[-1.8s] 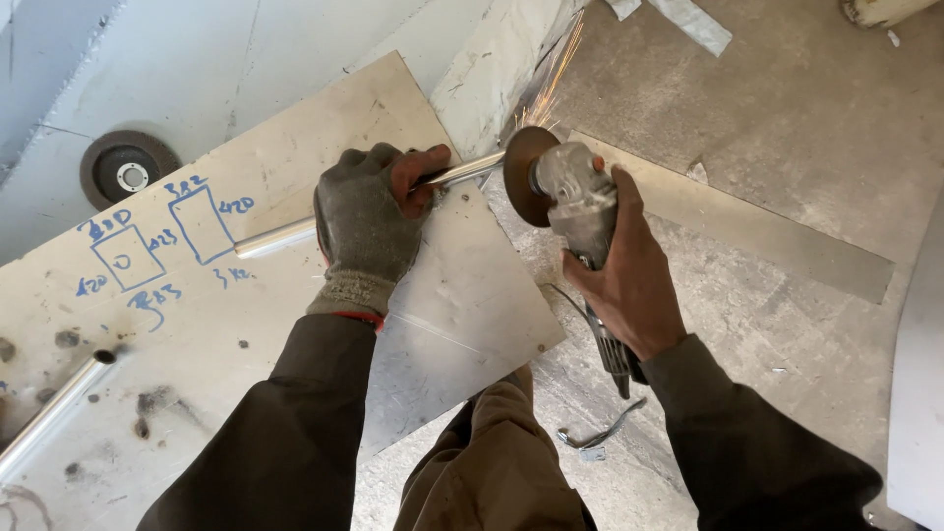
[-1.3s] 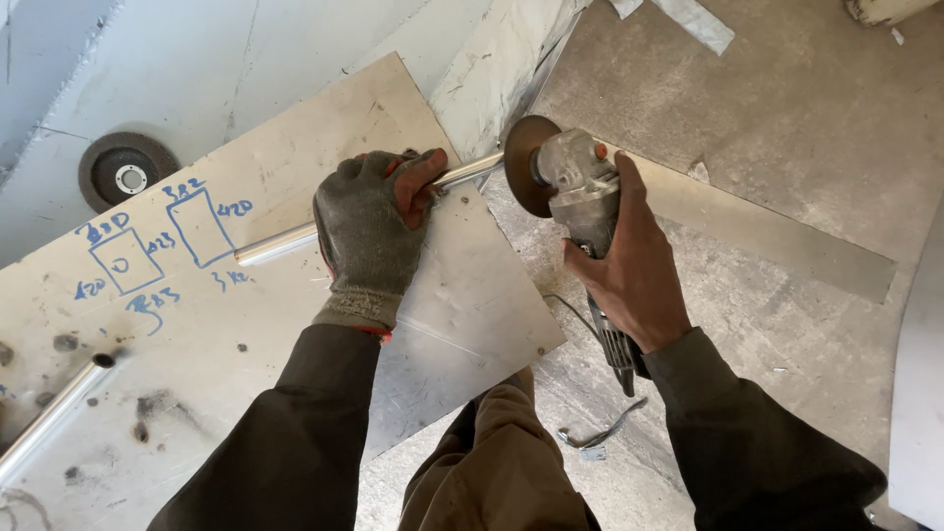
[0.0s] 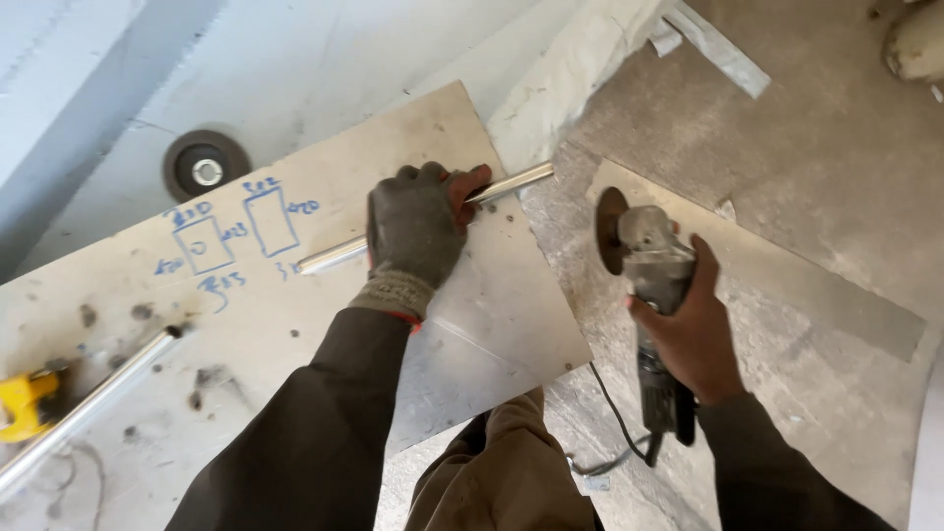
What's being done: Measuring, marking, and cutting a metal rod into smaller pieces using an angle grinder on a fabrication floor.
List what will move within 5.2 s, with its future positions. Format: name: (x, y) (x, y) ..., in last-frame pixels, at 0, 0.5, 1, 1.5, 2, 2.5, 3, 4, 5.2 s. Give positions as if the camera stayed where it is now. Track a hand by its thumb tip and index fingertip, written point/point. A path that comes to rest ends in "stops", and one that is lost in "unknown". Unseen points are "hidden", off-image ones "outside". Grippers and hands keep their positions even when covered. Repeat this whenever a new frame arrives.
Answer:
angle grinder: (658, 288) (705, 342) (626, 249) (304, 182) (334, 253) (337, 280) (334, 315) (668, 288) (649, 283)
short metal rod: (426, 218) (281, 120) (254, 86) stops
long metal rod: (86, 409) (86, 409) (86, 409) (86, 409) (86, 409) (86, 409) (86, 409) (241, 353) (310, 323)
left hand: (474, 211)/(480, 183) (281, 77)/(301, 52) (500, 329)/(526, 254) (348, 261)/(344, 242) (400, 323)/(344, 290) (391, 351)/(353, 343) (362, 384)/(369, 371) (504, 258)/(498, 238) (525, 230)/(527, 212)
right hand: (614, 303)/(689, 234) (645, 289)/(708, 226) (595, 210)/(621, 153) (323, 435)/(337, 259) (381, 415)/(367, 322) (374, 427)/(359, 348) (308, 318)/(320, 318) (631, 311)/(674, 206) (627, 303)/(661, 213)

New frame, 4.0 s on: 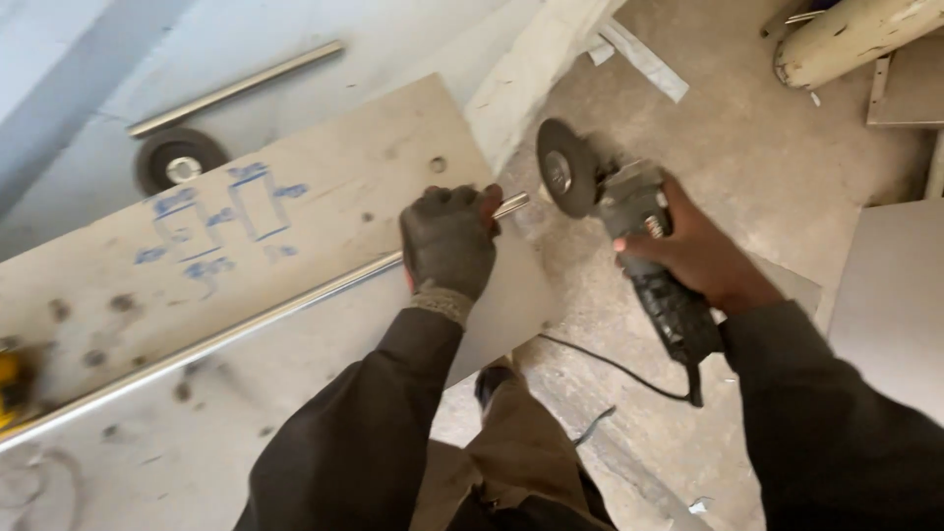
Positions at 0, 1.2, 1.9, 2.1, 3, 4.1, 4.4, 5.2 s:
angle grinder: (640, 236) (619, 244) (615, 249) (627, 254) (621, 247) (607, 252) (630, 251) (616, 243)
long metal rod: (265, 320) (310, 295) (308, 297) (307, 305) (312, 290) (309, 295) (316, 288) (321, 285)
left hand: (494, 230)/(487, 213) (509, 206)/(510, 191) (512, 210)/(505, 201) (510, 214)/(501, 204) (500, 200)/(497, 186) (512, 195)/(488, 192) (499, 211)/(493, 198) (501, 199)/(496, 178)
right hand: (613, 255)/(638, 171) (603, 261)/(623, 186) (601, 264)/(619, 189) (607, 266)/(625, 192) (608, 263)/(623, 185) (591, 270)/(609, 193) (614, 268)/(632, 191) (601, 263)/(618, 184)

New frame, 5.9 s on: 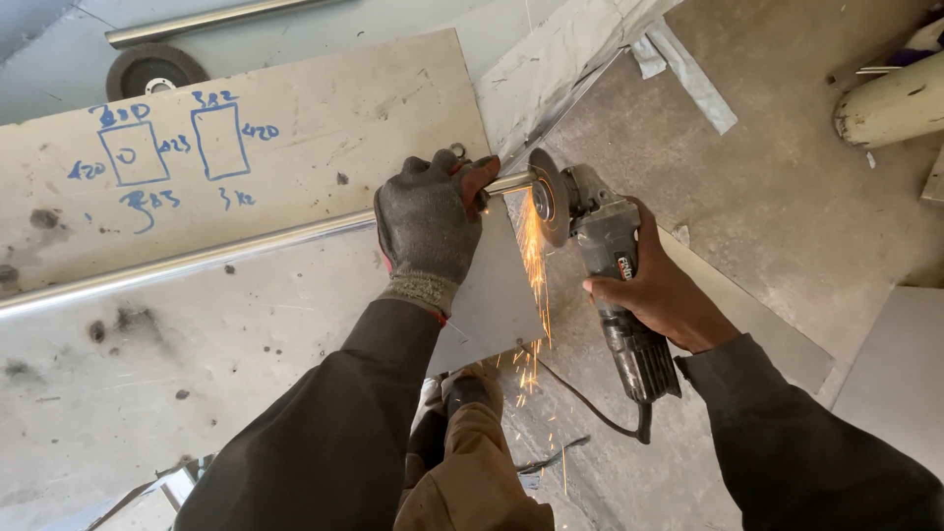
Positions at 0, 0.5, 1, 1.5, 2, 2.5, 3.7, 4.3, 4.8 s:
angle grinder: (612, 260) (618, 272) (613, 267) (612, 267) (610, 267) (622, 285) (637, 268) (610, 281) (598, 259)
left hand: (495, 191)/(485, 167) (482, 201)/(480, 172) (486, 189)/(484, 168) (484, 190)/(483, 167) (482, 195)/(482, 173) (480, 203)/(475, 183) (478, 199)/(469, 180) (473, 185)/(466, 182) (469, 196)/(476, 172)
right hand: (586, 282)/(625, 195) (593, 287)/(635, 207) (595, 281)/(632, 197) (591, 284)/(627, 199) (589, 286)/(624, 205) (595, 292)/(633, 206) (604, 282)/(645, 196) (596, 310)/(639, 222) (589, 290)/(630, 206)

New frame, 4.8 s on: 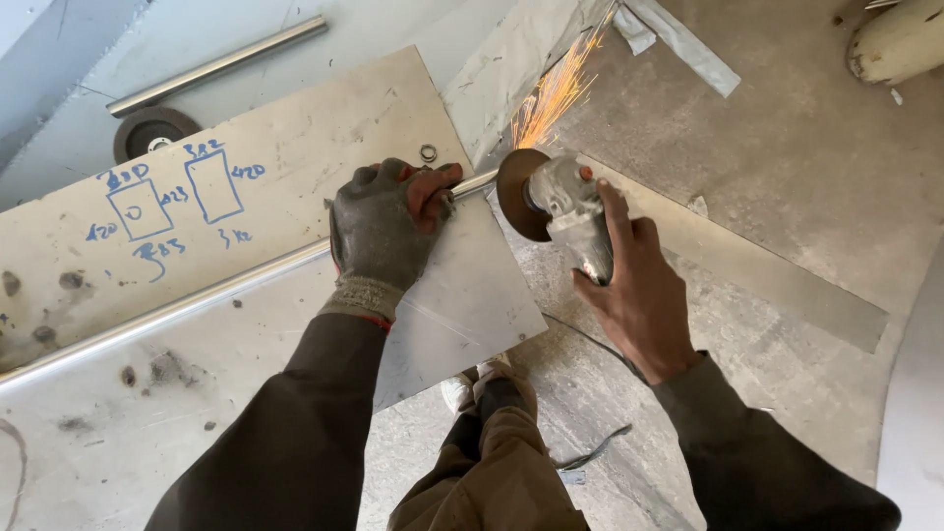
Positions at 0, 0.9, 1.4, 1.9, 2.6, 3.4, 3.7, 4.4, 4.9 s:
angle grinder: (583, 243) (583, 250) (576, 260) (573, 259) (574, 257) (643, 248) (512, 191) (153, 208) outside
long metal rod: (254, 277) (258, 276) (259, 275) (259, 274) (261, 276) (201, 325) stops
left hand: (447, 200)/(449, 177) (441, 195)/(436, 168) (440, 202)/(438, 180) (434, 188)/(435, 166) (447, 204)/(424, 190) (431, 240)/(429, 178) (439, 278)/(426, 251) (225, 257)/(272, 219) outside
right hand: (580, 275)/(606, 185) (567, 279)/(614, 195) (559, 287)/(608, 205) (557, 285)/(606, 206) (557, 283)/(611, 205) (580, 258)/(672, 173) (461, 173)/(534, 118) (182, 475)/(163, 300) (114, 446)/(95, 360)

